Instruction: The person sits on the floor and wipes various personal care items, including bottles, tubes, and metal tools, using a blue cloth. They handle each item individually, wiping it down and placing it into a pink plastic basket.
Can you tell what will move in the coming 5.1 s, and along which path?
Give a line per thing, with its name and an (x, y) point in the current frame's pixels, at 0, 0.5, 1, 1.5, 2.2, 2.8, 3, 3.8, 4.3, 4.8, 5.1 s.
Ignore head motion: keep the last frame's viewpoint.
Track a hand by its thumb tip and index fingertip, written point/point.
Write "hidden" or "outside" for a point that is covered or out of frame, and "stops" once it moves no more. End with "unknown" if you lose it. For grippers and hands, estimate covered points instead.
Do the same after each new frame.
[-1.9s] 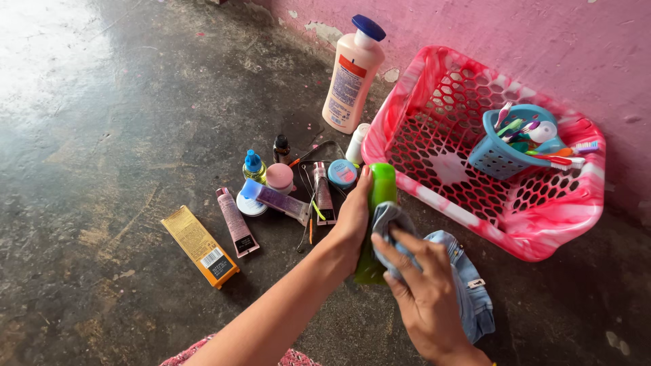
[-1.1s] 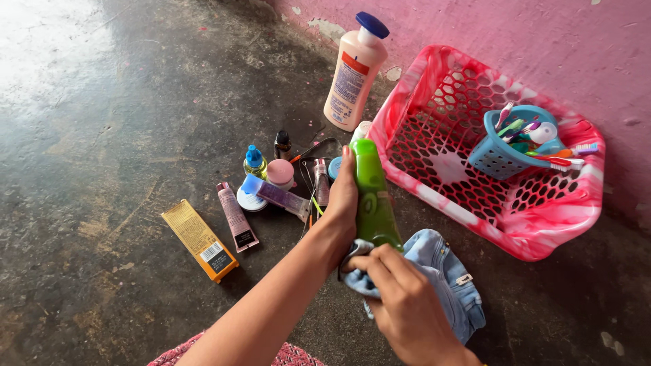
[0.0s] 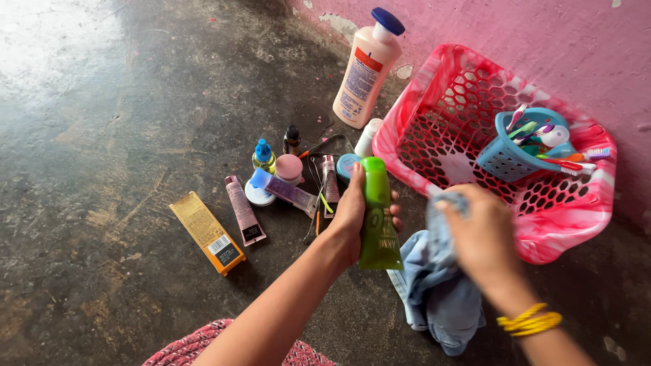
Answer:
green cosmetic tube: (377, 215) (379, 216) (374, 212) (380, 208) (368, 213) (397, 213) (404, 204) (440, 221) (430, 218) (434, 213) (483, 227)
blue denim cloth: (440, 280) (414, 295) (400, 294) (426, 285) (452, 290) (429, 285) (425, 288) (521, 302) (532, 311) (512, 301) (512, 301)
left hand: (354, 164)/(390, 191) (353, 175)/(387, 192) (349, 173)/(379, 190) (363, 178)/(394, 199) (367, 183)/(343, 184) (409, 193)/(390, 198) (414, 183)/(397, 188) (461, 189)/(439, 195) (469, 191)/(439, 189) (477, 194)/(451, 183) (542, 221)/(514, 197)
right hand: (435, 200)/(443, 190) (395, 232)/(398, 216) (387, 256)/(383, 236) (385, 260)/(381, 239) (480, 204)/(487, 203) (444, 207)/(436, 182) (445, 213)/(439, 190) outside/(639, 212) (497, 298)/(485, 260) (467, 252)/(502, 194) (504, 234)/(543, 183)

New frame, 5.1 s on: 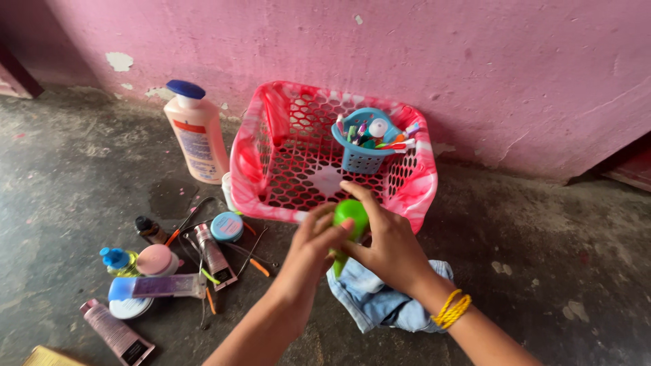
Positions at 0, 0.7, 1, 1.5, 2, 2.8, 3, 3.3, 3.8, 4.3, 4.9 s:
green cosmetic tube: (347, 230) (393, 199) (389, 197) stops
blue denim cloth: (387, 297) (387, 297) (387, 297) (387, 297) (387, 297) (391, 282) (360, 287) (350, 286) (348, 288) (337, 303) (361, 302)
plain steel tongue scraper: (202, 290) (202, 290) (202, 290) (202, 290) (202, 290) (202, 290) (202, 290) (195, 266) (214, 247) (253, 230) (247, 240)
left hand: (346, 225)/(335, 206) (332, 201)/(336, 190) (323, 206)/(332, 199) (317, 206)/(327, 202) (303, 212)/(314, 209) (237, 294)/(240, 294) (192, 306)/(195, 307) (191, 300)/(188, 303) (207, 292)/(202, 299) (226, 293)/(225, 302) (250, 292)/(247, 297)
right hand: (329, 247)/(339, 190) (390, 198)/(406, 178) (390, 195)/(399, 174) (401, 201)/(404, 181) (409, 189)/(406, 180) (344, 297)/(349, 280) (323, 281)/(328, 270) (279, 301)/(290, 271) (298, 285)/(296, 275) (292, 246)/(284, 241) (322, 293)/(314, 284)

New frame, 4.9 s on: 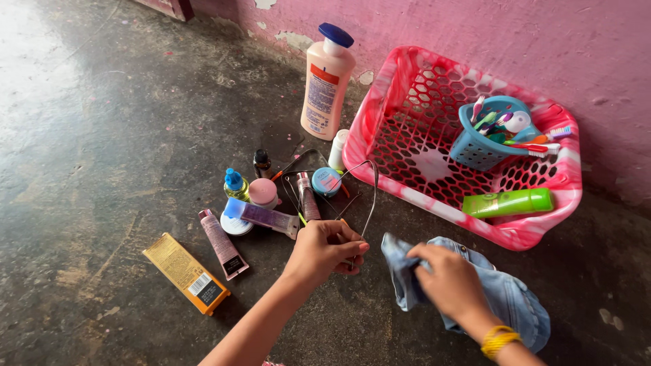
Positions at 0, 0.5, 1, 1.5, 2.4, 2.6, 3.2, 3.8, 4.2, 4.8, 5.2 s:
blue denim cloth: (473, 292) (460, 274) (425, 263) (439, 275) (439, 290) (438, 290) (431, 287) (448, 274) (434, 290) (444, 285) (440, 293)
plain steel tongue scraper: (366, 193) (423, 184) (404, 176) (395, 192) (375, 204) (361, 205) (335, 189) (355, 179) (373, 189) (387, 188) (366, 196)
left hand: (366, 243)/(360, 246) (410, 238)/(406, 238) (406, 242)/(407, 242) (379, 232)/(376, 237) (392, 233)/(389, 230) (384, 225)/(379, 227) (356, 205)/(363, 211) (333, 201)/(339, 209) (355, 212)/(360, 217) (370, 222)/(385, 226) (404, 216)/(410, 219)
right hand: (420, 268)/(413, 257) (429, 243)/(413, 233) (413, 218)/(399, 218) (405, 237)/(395, 234) (399, 254)/(394, 244) (394, 259)/(392, 251) (402, 257)/(394, 253) (466, 225)/(452, 214) (398, 245)/(381, 240) (420, 232)/(400, 239) (411, 238)/(399, 251)

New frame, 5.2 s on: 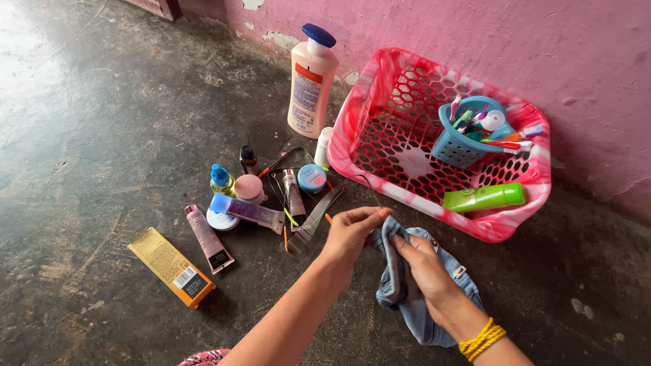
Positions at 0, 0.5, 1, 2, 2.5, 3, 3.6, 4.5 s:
blue denim cloth: (419, 283) (414, 283) (412, 283) (408, 279) (412, 278) (418, 259) (401, 261) (401, 261)
plain steel tongue scraper: (351, 193) (357, 201) (374, 197) (366, 183) (344, 181) (331, 166) (406, 128) (589, 82)
left hand: (387, 211)/(393, 215) (377, 208)/(377, 212) (390, 210)/(383, 210) (380, 206)/(378, 208) (365, 196)/(367, 200) (335, 146)/(342, 148) (423, 143)/(430, 147) (414, 141)/(421, 138)
right hand: (393, 233)/(382, 245) (387, 241)/(370, 247) (395, 238)/(379, 241) (387, 230)/(371, 232) (378, 233)/(358, 234) (438, 214)/(451, 211) (432, 181)/(432, 174) (562, 109)/(548, 106)

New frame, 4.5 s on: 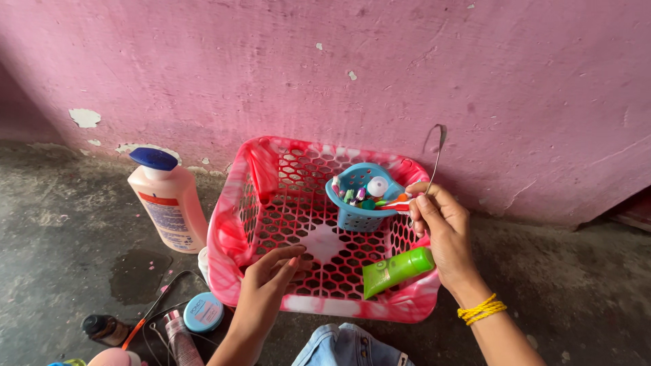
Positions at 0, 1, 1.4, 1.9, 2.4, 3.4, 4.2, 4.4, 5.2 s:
blue denim cloth: (346, 349) (346, 349) (346, 349) (346, 349) (346, 349) outside outside outside outside
plain steel tongue scraper: (436, 153) (307, 160) (303, 176) (311, 187) stops
green-tipped metal tongue scraper: (177, 354) (177, 354) (177, 354) (177, 354) (175, 352) (171, 350) (289, 318) (292, 303) (299, 284)
left hand: (295, 259)/(303, 248) (257, 277)/(267, 269) (242, 280)/(254, 272) (251, 290)/(265, 282) (207, 351)/(221, 341) outside outside outside outside
right hand: (421, 198)/(408, 195) (286, 199)/(280, 206) (289, 208)/(283, 212) (287, 218)/(294, 205) (279, 304)/(274, 299) outside/(298, 345) outside outside outside

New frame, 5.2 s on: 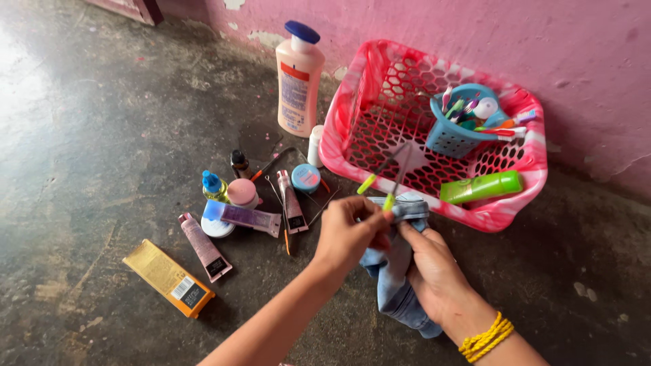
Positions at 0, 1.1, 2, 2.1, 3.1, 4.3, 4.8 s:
blue denim cloth: (399, 266) (393, 263) (398, 260) (392, 262) (392, 273) (452, 256) (430, 259)
green-tipped metal tongue scraper: (392, 171) (363, 183) (367, 170) (381, 183) (400, 188) (351, 156) (427, 117)
left hand: (389, 209)/(384, 218) (302, 212)/(321, 210) (334, 191)/(339, 207) (350, 199)/(354, 216) (374, 209)/(376, 222) (318, 183)/(329, 198) (380, 155)/(382, 157)
right hand: (405, 221)/(391, 223) (381, 205)/(382, 197) (387, 207)/(387, 181) (377, 208)/(374, 193) (385, 198)/(383, 183) (520, 210)/(511, 193) (478, 247)/(459, 229)

